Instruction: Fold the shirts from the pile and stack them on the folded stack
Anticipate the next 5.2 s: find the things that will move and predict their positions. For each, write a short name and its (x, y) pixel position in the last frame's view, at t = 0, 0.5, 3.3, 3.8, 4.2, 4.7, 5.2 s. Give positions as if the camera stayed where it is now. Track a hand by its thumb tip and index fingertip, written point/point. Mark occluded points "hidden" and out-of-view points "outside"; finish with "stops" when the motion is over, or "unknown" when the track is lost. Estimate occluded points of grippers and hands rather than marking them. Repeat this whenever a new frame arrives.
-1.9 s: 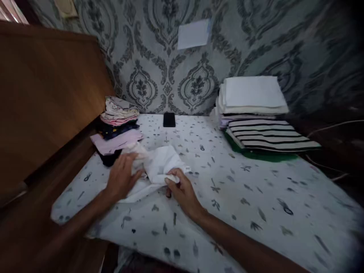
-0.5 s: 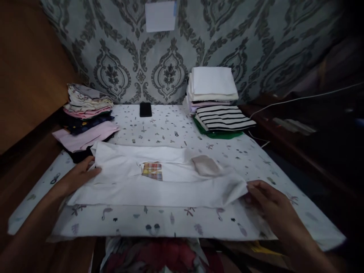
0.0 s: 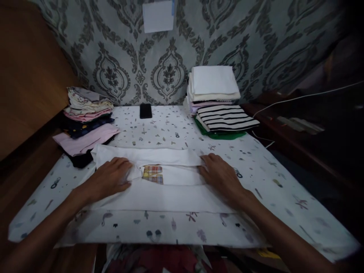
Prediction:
white T-shirt with plaid letters: (166, 180) (169, 167) (155, 133) (155, 133) (168, 163) (162, 149) (159, 150)
pile of pink, black and patterned shirts: (87, 125) (87, 125) (91, 105) (87, 103) stops
left hand: (126, 180)/(130, 172) (124, 110)/(128, 113) (82, 96)/(85, 85) (100, 113)/(101, 112) (126, 130)/(123, 129) (109, 112)/(110, 112) (115, 120)/(114, 117)
right hand: (200, 166)/(198, 161) (218, 128)/(216, 124) unknown

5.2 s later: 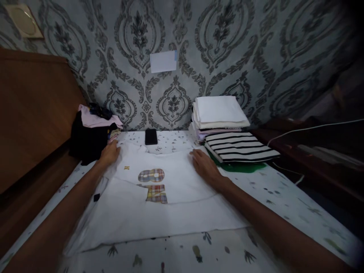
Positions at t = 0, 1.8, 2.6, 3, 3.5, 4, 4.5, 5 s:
white T-shirt with plaid letters: (166, 194) (157, 244) (172, 217) (170, 200) (170, 199) (177, 198) (188, 205) (192, 219)
left hand: (119, 148)/(118, 143) (99, 173)/(98, 171) (120, 149)/(119, 149) (119, 140)/(120, 139) (128, 143)/(130, 141) unknown
right hand: (194, 159)/(189, 155) (237, 226)/(233, 214) (201, 157)/(193, 150) (197, 146)/(193, 144) (193, 152)/(188, 148) (202, 169)/(199, 166) (253, 227)/(258, 226) (271, 243)/(269, 236)

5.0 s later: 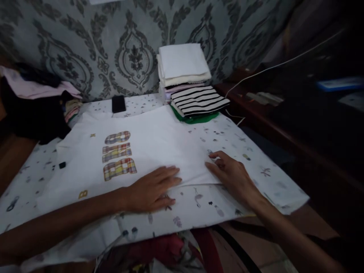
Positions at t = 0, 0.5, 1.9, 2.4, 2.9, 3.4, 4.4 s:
white T-shirt with plaid letters: (139, 155) (130, 157) (134, 155) (137, 146) (130, 146) (128, 150) (134, 148)
left hand: (176, 205)/(184, 183) (128, 247)/(146, 223) unknown
right hand: (207, 162)/(208, 159) (164, 188)/(166, 193) (187, 182)/(187, 177) (184, 135)/(191, 138) (188, 138)/(196, 146) (185, 142)/(192, 147) (185, 135)/(187, 137)

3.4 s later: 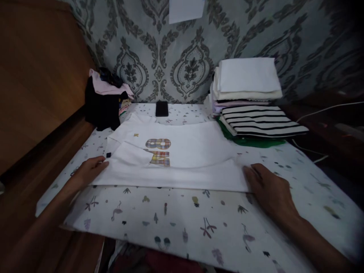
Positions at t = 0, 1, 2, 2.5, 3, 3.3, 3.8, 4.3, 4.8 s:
left hand: (111, 163)/(104, 168) (121, 146)/(122, 144) (131, 172)/(135, 159) (115, 169)/(118, 153) (134, 166)/(140, 152) (163, 175)/(170, 158) (139, 129)/(141, 123) unknown
right hand: (240, 165)/(246, 174) (235, 156)/(235, 158) (179, 175)/(172, 162) (176, 177)/(170, 162) (230, 176)/(229, 154) (185, 179)/(182, 155) (205, 133)/(199, 126) (212, 122)/(208, 124) (225, 146)/(221, 148)

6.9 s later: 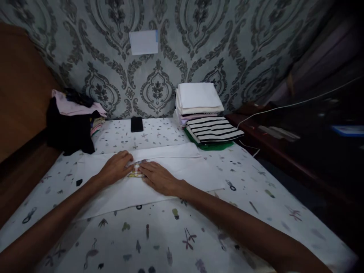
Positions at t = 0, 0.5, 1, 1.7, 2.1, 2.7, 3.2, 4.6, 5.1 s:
white T-shirt with plaid letters: (149, 177) (149, 178) (150, 178) (149, 178) (150, 176) (151, 175) (150, 174) (150, 175) (156, 172)
left hand: (132, 164)/(132, 161) (128, 154)/(130, 156) (131, 158)/(132, 158) (130, 158)/(132, 158) (129, 158)/(131, 159) (133, 159)/(134, 153) (101, 165)/(97, 155) (186, 142)/(186, 142) (169, 139)/(168, 134)
right hand: (143, 180)/(137, 171) (128, 170)/(129, 164) (175, 157)/(178, 154) (199, 146)/(193, 143) unknown

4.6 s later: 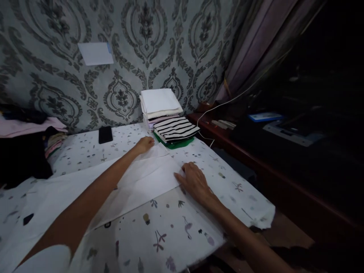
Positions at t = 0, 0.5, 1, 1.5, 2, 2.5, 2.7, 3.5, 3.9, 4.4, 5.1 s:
white T-shirt with plaid letters: (121, 185) (122, 181) (109, 190) (94, 192) (90, 195) (94, 194) (94, 194) (93, 196) (96, 194) (98, 195) (101, 190)
left hand: (153, 145)/(154, 144) (134, 144)/(133, 140) (105, 161)/(104, 159) (91, 162)/(91, 157) (92, 161)/(88, 161) (91, 169)/(87, 159) (92, 171)/(90, 160) (106, 180)/(110, 166) (131, 162)/(135, 153) (119, 161)/(120, 158) (107, 145)/(108, 138)
right hand: (178, 173)/(182, 174) (154, 179)/(154, 178) (122, 204)/(116, 208) (91, 210)/(85, 214) (83, 212)/(79, 218) (86, 220)/(80, 223) (86, 219)/(78, 222) (98, 210)/(100, 191) (98, 212)/(99, 192) (129, 193)/(136, 198) (113, 193)/(121, 191)

